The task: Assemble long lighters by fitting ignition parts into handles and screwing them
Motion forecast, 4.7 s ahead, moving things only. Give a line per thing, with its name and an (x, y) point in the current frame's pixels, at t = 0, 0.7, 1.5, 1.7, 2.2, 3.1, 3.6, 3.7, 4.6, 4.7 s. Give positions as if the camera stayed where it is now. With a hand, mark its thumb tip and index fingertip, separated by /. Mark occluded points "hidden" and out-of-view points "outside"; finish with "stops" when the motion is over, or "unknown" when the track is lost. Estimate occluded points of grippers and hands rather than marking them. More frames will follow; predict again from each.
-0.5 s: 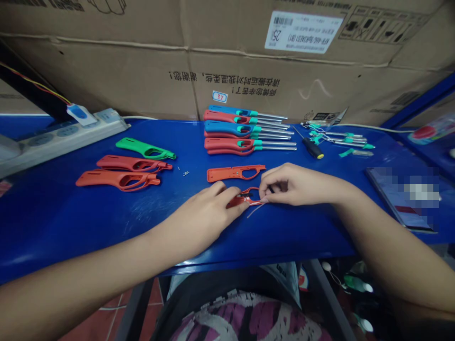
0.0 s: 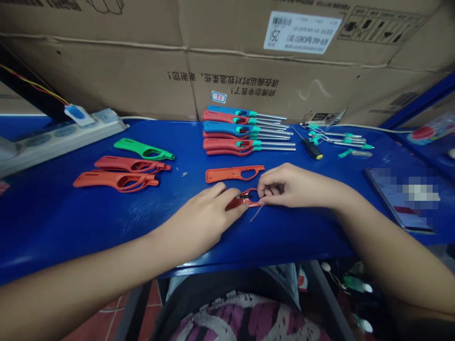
red lighter body with metal barrel: (245, 200) (252, 194) (250, 195) (251, 195) (246, 197) (241, 199) (239, 199) (239, 199) (244, 194) (245, 193)
green plastic trigger: (345, 153) (345, 153) (298, 163) (286, 168) (273, 165) (246, 194) (245, 194) (244, 194) (249, 195) (250, 195)
left hand: (227, 214)/(249, 206) (224, 209)/(249, 201) (232, 206)/(245, 200) (233, 206)/(243, 202) (237, 203)/(241, 193) (236, 204)/(240, 193) (234, 205)/(238, 194) (234, 205)/(238, 194) (236, 206)/(247, 194) (232, 206)/(248, 193)
right hand: (262, 202)/(265, 203) (349, 135)/(343, 126) (292, 167)/(289, 162) (283, 164)/(277, 162) (279, 172)/(283, 173) (259, 194)/(262, 199) (258, 197)/(257, 203) (258, 197)/(259, 205) (259, 194)/(255, 197) (260, 190)/(252, 191)

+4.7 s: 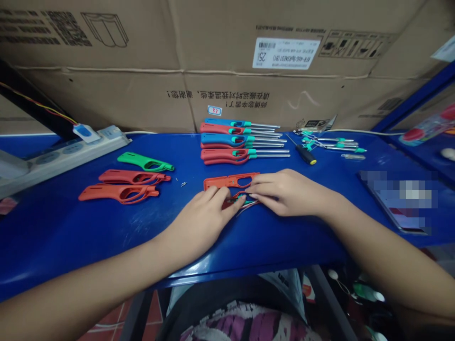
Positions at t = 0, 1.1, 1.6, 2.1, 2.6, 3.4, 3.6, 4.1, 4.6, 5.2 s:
red lighter body with metal barrel: (240, 201) (242, 201) (247, 204) (247, 205) (235, 208) (235, 208) (235, 208) (235, 208) (234, 205) (236, 203)
small clear gas tank: (353, 157) hidden hidden hidden (243, 197) (239, 201) (240, 201) (243, 205) (230, 188) (226, 190)
left hand: (230, 213)/(245, 200) (218, 211)/(244, 200) (230, 210)/(245, 193) (231, 211)/(244, 191) (240, 208)/(245, 182) (240, 208)/(243, 204) (240, 205)/(246, 203) (243, 212)/(249, 210) (238, 194)/(229, 199) (236, 189)/(225, 199)
right hand: (256, 197)/(249, 199) (326, 155)/(336, 144) (327, 160)/(338, 148) (335, 148)/(335, 143) (246, 201)/(241, 191) (249, 200)/(239, 196) (249, 201)/(239, 195) (253, 204)/(239, 202) (249, 218)/(242, 210) (255, 207)/(252, 208)

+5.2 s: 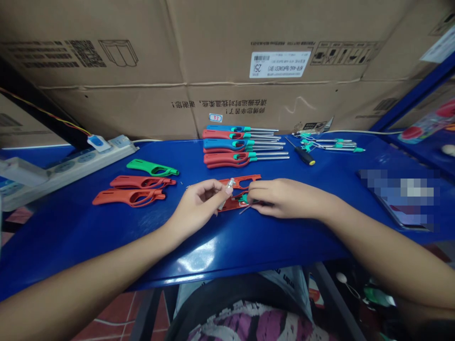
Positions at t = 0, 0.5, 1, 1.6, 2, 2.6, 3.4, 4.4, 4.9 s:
small clear gas tank: (227, 190) (233, 194) (233, 196) (234, 198) stops
left hand: (237, 190)/(227, 200) (241, 200)/(232, 199) (240, 202)/(234, 198) (240, 206)/(236, 200) (240, 206)/(236, 201) stops
right hand: (256, 207)/(253, 208) (248, 195)/(251, 190) (248, 196)/(246, 195) (249, 195)/(250, 197) (248, 195)/(250, 197) stops

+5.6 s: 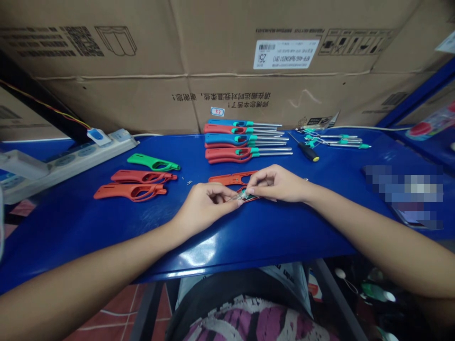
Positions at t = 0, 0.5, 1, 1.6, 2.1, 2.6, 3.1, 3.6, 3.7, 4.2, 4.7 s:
left hand: (243, 203)/(241, 200) (243, 198)/(240, 197) (243, 198)/(240, 196) (244, 198)/(243, 197) (246, 199)/(244, 196) (235, 200)/(233, 198) (234, 203)/(232, 199) (237, 201)/(236, 197) (236, 200)/(236, 196) (232, 200)/(237, 199) (230, 202)/(236, 201)
right hand: (246, 194)/(247, 194) (246, 188)/(247, 191) (246, 187)/(247, 190) (247, 189)/(246, 190) (248, 189)/(248, 190) (249, 176)/(248, 182) (249, 175)/(249, 181) (247, 180)/(248, 183) (247, 180)/(247, 183) (254, 201)/(240, 200) (255, 204)/(241, 200)

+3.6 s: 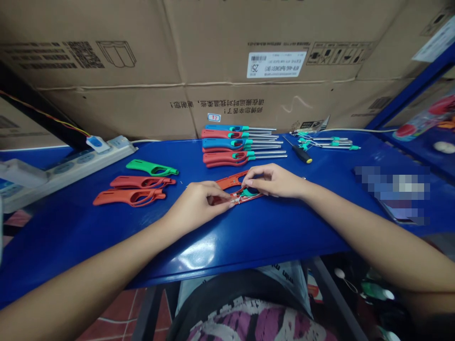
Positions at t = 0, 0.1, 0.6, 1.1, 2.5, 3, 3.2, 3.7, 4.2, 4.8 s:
left hand: (234, 203)/(233, 200) (233, 202)/(234, 199) (230, 202)/(234, 202) (228, 204)/(233, 203) (235, 208)/(242, 201) (234, 207)/(246, 202) stops
right hand: (243, 182)/(244, 186) (243, 183)/(243, 186) (251, 202)/(237, 202) (251, 205)/(238, 202) (256, 196)/(251, 200) (256, 198)/(250, 201) (255, 198)/(251, 202) (254, 198)/(251, 202) (255, 199)/(251, 202) (258, 178)/(247, 178)

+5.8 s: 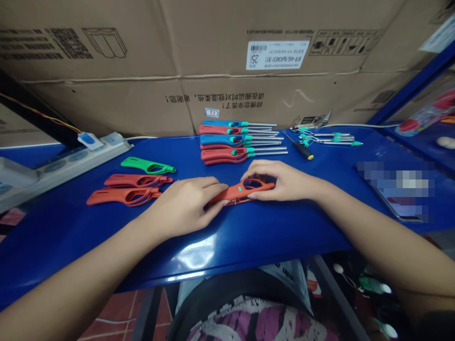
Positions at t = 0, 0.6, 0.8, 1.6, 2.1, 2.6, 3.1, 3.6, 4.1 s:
red lighter body with metal barrel: (238, 200) (237, 200) (237, 200) (237, 192) (235, 182) (236, 193) (235, 189) (235, 179) (233, 188)
red handle cover half: (235, 191) (234, 196) (233, 196) (233, 189) (231, 180) (232, 190) (230, 187) (230, 179) (230, 187)
left hand: (226, 201)/(229, 192) (226, 204)/(224, 200) (225, 205)/(225, 199) (228, 197)/(226, 195) (223, 188)/(223, 185) (232, 201)/(227, 187) (232, 198)/(228, 190) (229, 191)/(225, 182) (227, 196)/(228, 186)
right hand: (252, 198)/(243, 184) (250, 202)/(242, 191) (250, 202)/(243, 192) (247, 194)/(246, 189) (255, 183)/(253, 179) (249, 191)/(244, 187) (246, 191)/(244, 186) (257, 176)/(249, 174) (247, 187)/(241, 180)

